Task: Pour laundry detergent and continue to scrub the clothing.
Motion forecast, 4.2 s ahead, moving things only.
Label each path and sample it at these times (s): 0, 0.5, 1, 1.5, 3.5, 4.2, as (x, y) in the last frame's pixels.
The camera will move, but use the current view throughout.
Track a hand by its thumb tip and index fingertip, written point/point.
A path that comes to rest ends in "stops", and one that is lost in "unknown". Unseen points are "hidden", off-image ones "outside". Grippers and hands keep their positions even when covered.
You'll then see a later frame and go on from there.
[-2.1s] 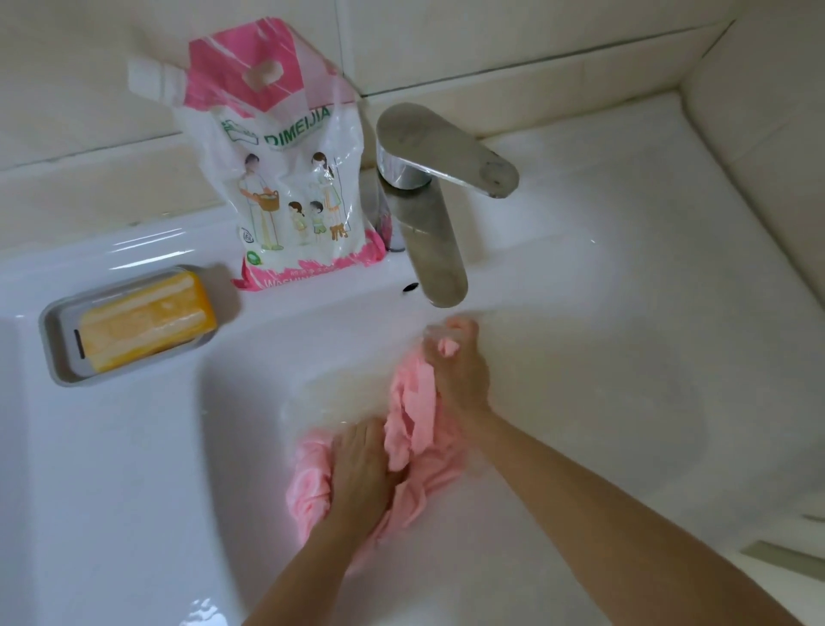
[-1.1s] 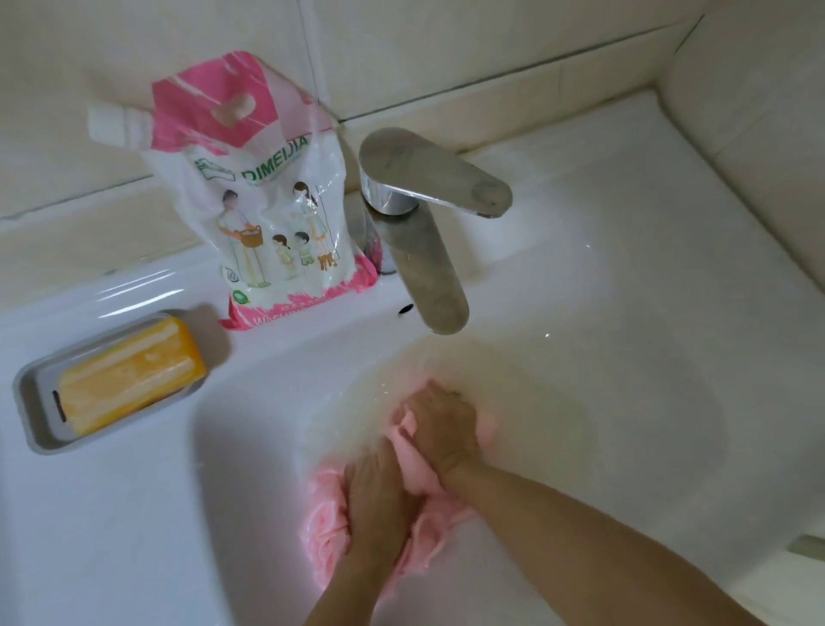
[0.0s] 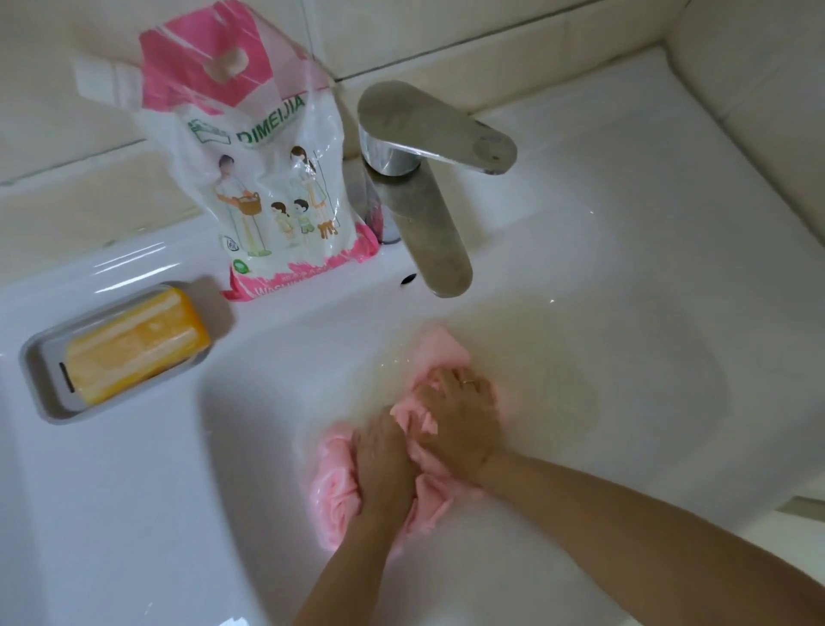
pink garment: (415, 452) (423, 442) (420, 431) (419, 433) (416, 433) (425, 434)
left hand: (399, 417)/(415, 435) (418, 426)/(410, 444) (418, 427)/(414, 429) (402, 414)/(414, 436) (418, 442)/(397, 411) (447, 461)/(385, 385)
right hand: (409, 422)/(424, 405) (435, 405)/(431, 352) (438, 327)/(452, 314) (430, 368)/(428, 386) (412, 379)/(417, 382) (427, 400)/(440, 352)

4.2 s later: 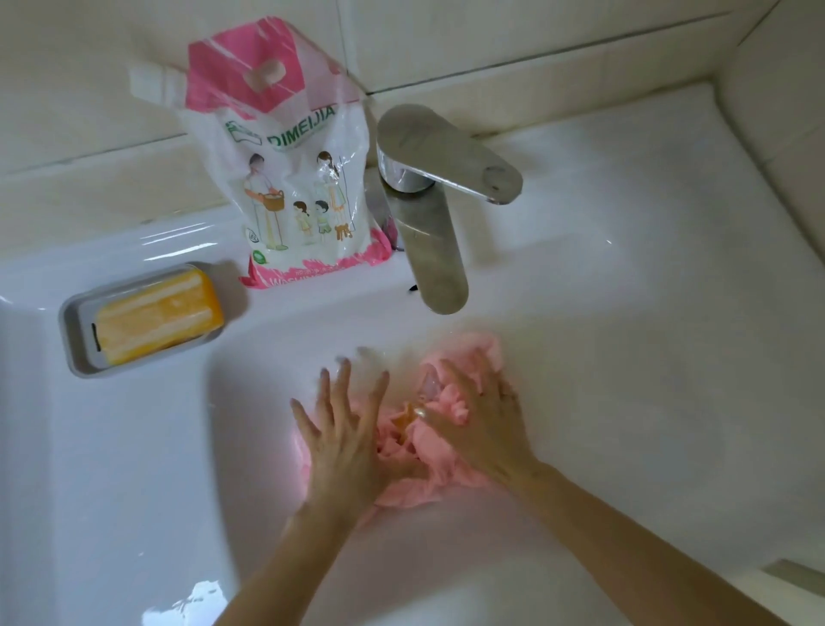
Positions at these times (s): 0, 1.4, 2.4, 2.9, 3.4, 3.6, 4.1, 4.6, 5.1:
pink garment: (412, 436) (405, 445) (438, 443) (431, 415) (435, 404) (435, 424) (433, 423) (439, 403) (435, 418)
left hand: (429, 466)/(382, 384) (418, 461)/(381, 413) (397, 417)/(378, 412) (402, 402)/(385, 394) (419, 374)/(394, 352) (401, 429)/(400, 409) (397, 424)/(384, 413) (403, 379)/(401, 363) (399, 472)/(378, 424)
right hand: (417, 405)/(440, 360) (400, 436)/(401, 388) (440, 394)/(454, 402) (412, 401)/(420, 370) (418, 353)/(417, 349) (423, 393)/(420, 389) (399, 402)/(413, 389) (415, 352)/(424, 377) (376, 423)/(391, 385)

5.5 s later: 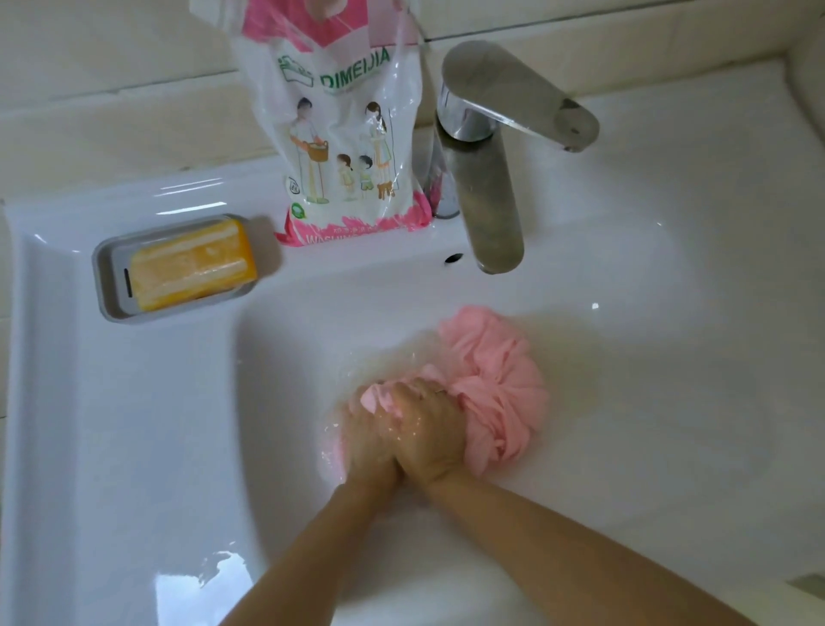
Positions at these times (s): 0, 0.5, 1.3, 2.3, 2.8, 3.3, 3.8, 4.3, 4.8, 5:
pink garment: (464, 394) (471, 383) (456, 391) (450, 396) (431, 404) (431, 411) (419, 409) (412, 408) (416, 428) (408, 433)
left hand: (390, 421)/(391, 419) (408, 454)/(380, 418) (376, 430)/(368, 367) (421, 453)/(406, 384) (470, 488)/(413, 392) (440, 463)/(413, 367) (425, 446)/(404, 396) (422, 455)/(402, 410) (411, 435)/(393, 395) (404, 429)/(387, 397)
right hand: (387, 406)/(391, 409) (411, 368)/(422, 371) (474, 456)/(451, 345) (494, 409)/(480, 352) (456, 418)/(440, 356) (542, 388)/(528, 359) (448, 364)/(456, 350) (416, 357)/(422, 360) (401, 391)/(420, 369) (391, 415)/(405, 407)

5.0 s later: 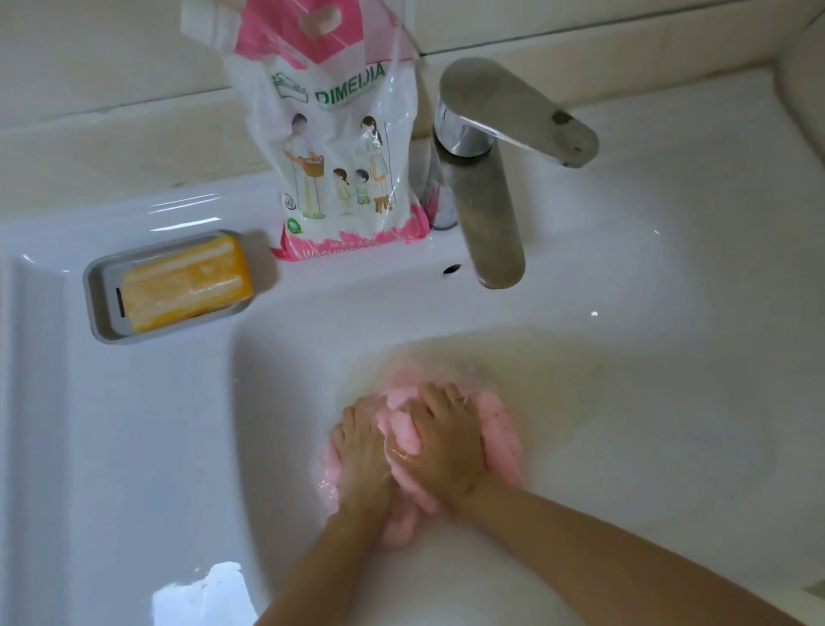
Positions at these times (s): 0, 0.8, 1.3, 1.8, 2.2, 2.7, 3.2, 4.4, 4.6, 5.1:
pink garment: (410, 445) (412, 437) (412, 437) (420, 434) (422, 430) (432, 402) (452, 432) (426, 423) (435, 419) (437, 425)
left hand: (406, 441)/(388, 408) (400, 447)/(387, 408) (408, 440)/(392, 402) (408, 441)/(397, 411) (404, 451)/(386, 412) (461, 515)/(410, 411) (402, 436)/(402, 405) (432, 443)/(410, 410) (434, 433)/(419, 393) (438, 437)/(414, 398)
right hand: (392, 427)/(406, 419) (396, 402)/(412, 394) (388, 418)/(408, 404) (399, 407)/(411, 398) (408, 353)/(418, 382) (473, 479)/(464, 364) (488, 406)/(485, 392) (422, 368)/(429, 362) (452, 339)/(461, 320) (424, 352)/(435, 366)

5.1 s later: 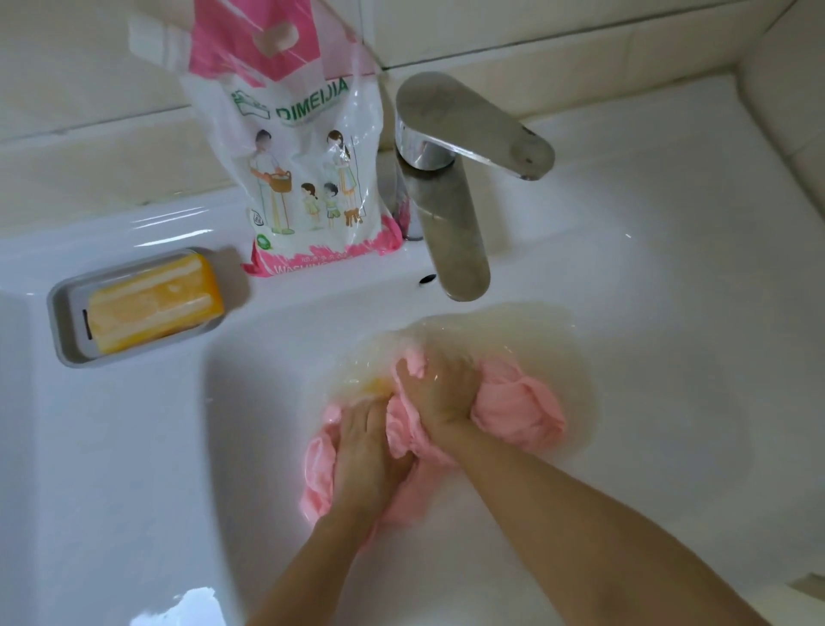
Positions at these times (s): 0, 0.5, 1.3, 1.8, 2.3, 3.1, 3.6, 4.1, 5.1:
pink garment: (419, 436) (418, 445) (427, 429) (418, 435) (431, 455) (416, 411) (402, 445) (391, 452) (391, 462)
left hand: (419, 449)/(396, 410) (402, 430)/(394, 426) (415, 471)/(402, 411) (417, 499)/(389, 411) (439, 434)/(452, 411) (353, 482)/(335, 432) (399, 475)/(386, 393) (390, 452)/(389, 431) (380, 476)/(383, 435)
right hand: (404, 363)/(415, 377) (392, 381)/(404, 392) (412, 351)/(429, 371) (467, 424)/(471, 384) (396, 574)/(360, 494) (511, 362)/(533, 338) (442, 404)/(457, 372) (390, 403)/(391, 396) (397, 391)/(414, 358)

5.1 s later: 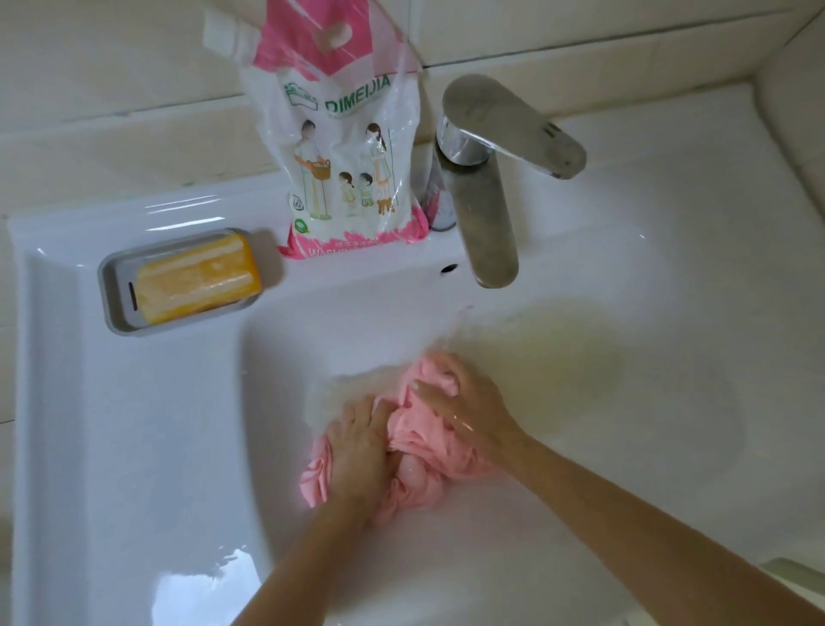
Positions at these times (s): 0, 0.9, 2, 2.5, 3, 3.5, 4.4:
pink garment: (406, 439) (412, 435) (417, 430) (447, 403) (449, 392) (431, 408) (429, 402)
left hand: (394, 452)/(398, 414) (406, 438)/(402, 412) (405, 440)/(407, 415) (339, 459)/(342, 405) (395, 427)/(391, 392) (465, 525)/(442, 406) (451, 485)/(416, 399)
right hand: (416, 372)/(431, 342) (412, 365)/(411, 374) (435, 405)/(435, 393) (508, 341)/(539, 354) (471, 400)/(461, 375) (466, 436)/(430, 367) (433, 365)/(469, 348)

